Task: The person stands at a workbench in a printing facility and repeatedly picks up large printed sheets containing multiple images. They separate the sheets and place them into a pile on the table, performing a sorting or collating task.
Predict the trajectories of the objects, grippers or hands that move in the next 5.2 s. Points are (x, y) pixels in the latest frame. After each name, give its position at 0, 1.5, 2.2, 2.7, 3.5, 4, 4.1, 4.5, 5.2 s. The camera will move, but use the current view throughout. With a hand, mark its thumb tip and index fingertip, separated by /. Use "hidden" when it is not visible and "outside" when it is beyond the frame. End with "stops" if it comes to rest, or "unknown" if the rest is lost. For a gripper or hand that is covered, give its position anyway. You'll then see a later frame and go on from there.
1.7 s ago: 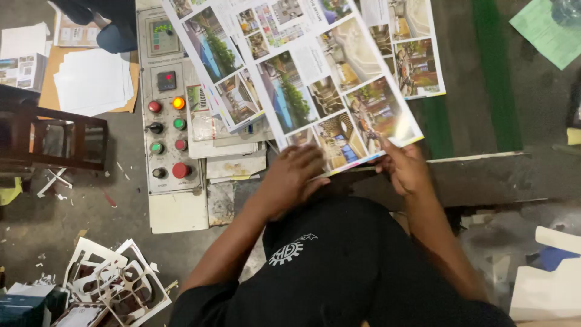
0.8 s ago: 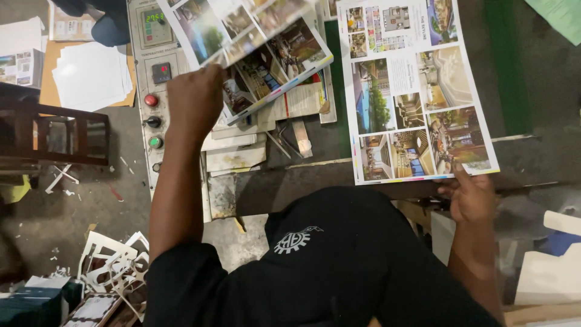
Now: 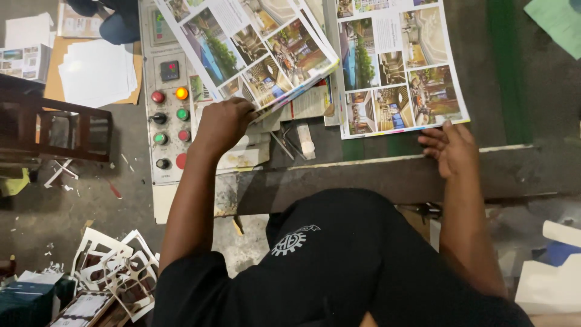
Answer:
printed photo sheet: (399, 50) outside outside outside hidden hidden hidden hidden hidden
printed photo sheet: (245, 35) (411, 96) (396, 41) outside outside hidden hidden hidden hidden
printed photo sheet: hidden (234, 10) (230, 15) (267, 42) (386, 76) (390, 59) (387, 47) outside outside
printed photo sheet: hidden hidden hidden outside (220, 0) (240, 13) (239, 12) (236, 7) (322, 56)
left hand: (255, 117)/(249, 114) (246, 109)/(249, 105) (243, 107)/(248, 101) (308, 152)/(314, 132) (235, 100)/(231, 95) (242, 106)/(240, 108) (245, 108)/(241, 107) (226, 96)/(230, 95) (271, 120)/(269, 111)
right hand: (447, 122)/(440, 124) (449, 177)/(446, 172) (421, 128)/(417, 130) (362, 128)/(358, 114) (448, 157)/(448, 157) (433, 163)/(431, 162) (427, 149)/(426, 147) (430, 131)/(426, 127) (399, 125)/(394, 118)

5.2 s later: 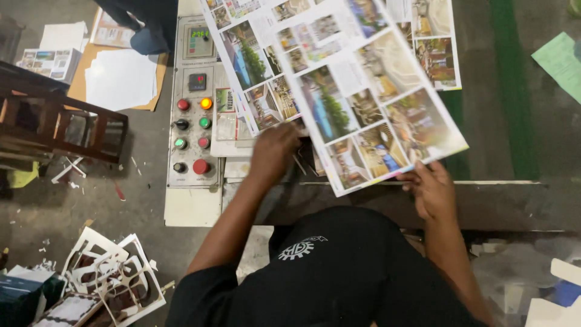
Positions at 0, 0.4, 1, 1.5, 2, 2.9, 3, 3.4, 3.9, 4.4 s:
printed photo sheet: (363, 95) (416, 125) (430, 99) (432, 52) (432, 52) (432, 52) (432, 52) hidden hidden hidden
printed photo sheet: (259, 50) (278, 43) (285, 48) (291, 43) (347, 88) (431, 131) (433, 121) (426, 93) (431, 32) (431, 32)
printed photo sheet: hidden hidden hidden (328, 92) (328, 92) (285, 36) (295, 41) (296, 42) (302, 43) (373, 89)
left hand: (297, 144)/(295, 136) (268, 124)/(268, 125) (275, 128)/(273, 128) (276, 123)/(279, 115) (345, 189)/(347, 167) (273, 119)/(272, 119) (278, 122)/(277, 122) (283, 121)/(280, 122) (310, 137)/(318, 121) (306, 148)/(308, 136)
right hand: (418, 163)/(412, 157) (466, 208)/(464, 201) (443, 191)/(441, 189) (436, 183)/(432, 175) (398, 157)/(393, 152) (467, 209)/(467, 200) (458, 208)/(457, 202) (442, 168)/(440, 167) (419, 161)/(414, 152) (414, 161)/(411, 156)

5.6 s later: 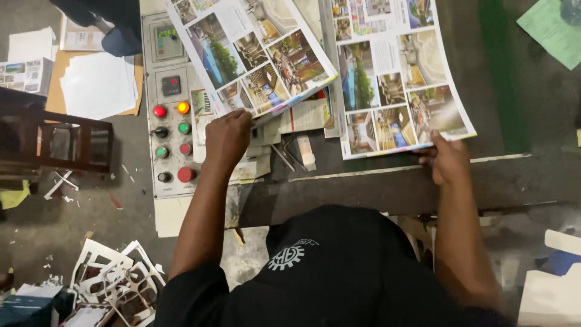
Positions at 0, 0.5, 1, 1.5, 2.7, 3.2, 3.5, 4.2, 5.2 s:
printed photo sheet: (395, 71) outside outside outside hidden hidden hidden hidden hidden
printed photo sheet: (250, 38) (259, 71) (368, 77) (400, 110) (339, 28) (339, 28) (339, 28) hidden hidden
printed photo sheet: hidden (199, 61) (199, 61) (229, 20) (257, 76) (266, 94) (311, 80) (394, 98) outside
printed photo sheet: hidden hidden hidden (178, 26) (178, 26) (178, 26) (178, 26) (249, 47) (295, 75)
left hand: (248, 121)/(247, 123) (304, 152)/(310, 134) (259, 119)/(245, 105) (233, 102)/(224, 101) (309, 158)/(310, 145) (291, 140)/(287, 126) (261, 124)/(248, 104) (243, 123)/(243, 123) (310, 171)/(318, 153)
right hand: (434, 133)/(432, 130) (384, 145)/(381, 131) (435, 153)/(434, 141) (454, 183)/(455, 173) (368, 145)/(365, 130) (397, 128)/(383, 127) (404, 128)/(405, 127) (448, 177)/(448, 169) (375, 128)/(367, 124)

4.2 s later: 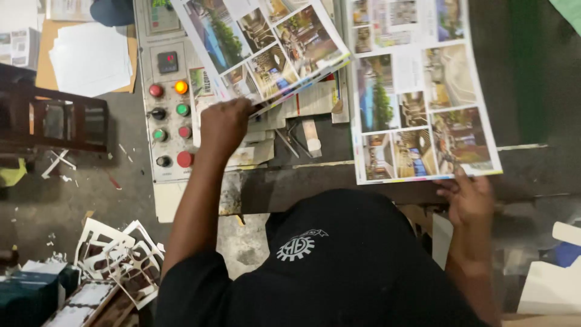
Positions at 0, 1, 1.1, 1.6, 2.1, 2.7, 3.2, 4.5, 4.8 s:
printed photo sheet: (416, 89) outside outside outside hidden hidden hidden hidden hidden
printed photo sheet: (259, 27) (319, 65) (331, 67) (426, 94) (432, 80) outside outside hidden hidden
printed photo sheet: hidden (209, 40) (209, 40) (252, 25) (262, 28) (264, 20) (349, 65) (418, 46) (407, 23)
printed photo sheet: hidden hidden hidden hidden hidden hidden (217, 17) (261, 7) (275, 6)
left hand: (248, 109)/(248, 110) (319, 162)/(328, 144) (330, 170)/(329, 148) (251, 114)/(253, 114) (261, 119)/(257, 115) (276, 133)/(278, 121) (277, 127)/(277, 116) (247, 98)/(252, 97) (269, 111)/(272, 94)
right hand: (459, 170)/(459, 162) (388, 118)/(379, 113) (399, 121)/(393, 115) (463, 170)/(461, 166) (442, 162)/(440, 160) (417, 141)/(412, 132) (417, 129)/(414, 126) (450, 121)/(448, 121) (430, 140)/(425, 132)

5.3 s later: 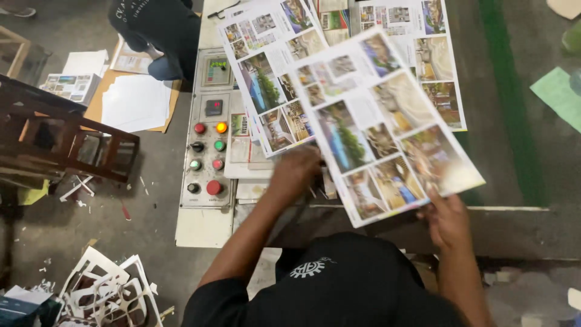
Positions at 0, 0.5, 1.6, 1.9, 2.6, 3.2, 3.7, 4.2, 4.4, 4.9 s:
printed photo sheet: (381, 127) (424, 161) (413, 114) (409, 95) (409, 95) hidden hidden hidden hidden hidden
printed photo sheet: (272, 73) (285, 80) (299, 94) (302, 86) (342, 107) (412, 143) (416, 121) (380, 91) stops
printed photo sheet: hidden hidden hidden hidden (262, 62) (295, 87) (301, 92) (296, 90) (306, 125) (405, 141)
left hand: (316, 169)/(316, 162) (271, 144)/(269, 144) (281, 151)/(281, 148) (283, 156)/(288, 146) (309, 165)/(307, 148) (275, 142)/(275, 142) (286, 153)/(278, 154) (296, 170)/(300, 157) (344, 206)/(344, 198) (293, 159)/(283, 142)
right hand: (432, 190)/(431, 184) (471, 239)/(471, 230) (436, 170)/(434, 168) (426, 185)/(422, 180) (406, 170)/(403, 168) (476, 225)/(468, 225) (453, 184)/(449, 185) (419, 200)/(413, 194) (396, 183)/(391, 176) (473, 216)/(477, 205)

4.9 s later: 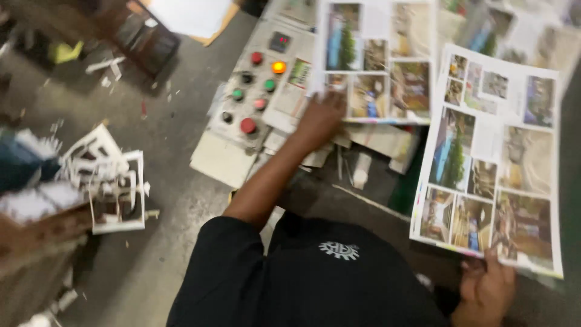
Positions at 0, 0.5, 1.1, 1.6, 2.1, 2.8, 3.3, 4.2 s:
printed photo sheet: (490, 156) (537, 181) outside outside outside hidden hidden hidden
printed photo sheet: (377, 45) (383, 56) (371, 33) (422, 108) (473, 166) (476, 170) (488, 117) (488, 117)
printed photo sheet: hidden hidden (393, 92) (393, 92) (382, 48) (386, 58) (394, 36) (475, 152)
left hand: (343, 127)/(340, 106) (341, 107)/(336, 110) (332, 99)/(336, 95) (386, 196)/(393, 183) (337, 121)/(331, 113) (342, 118)/(337, 117) (343, 112)/(352, 105) (322, 113)/(324, 111)
right hand: (492, 252)/(500, 244) (459, 262)/(457, 258) (467, 224)/(465, 215) (438, 188)/(432, 183) (484, 252)/(484, 247) (467, 243)/(464, 238) (458, 217)/(452, 207) (483, 244)/(483, 241)

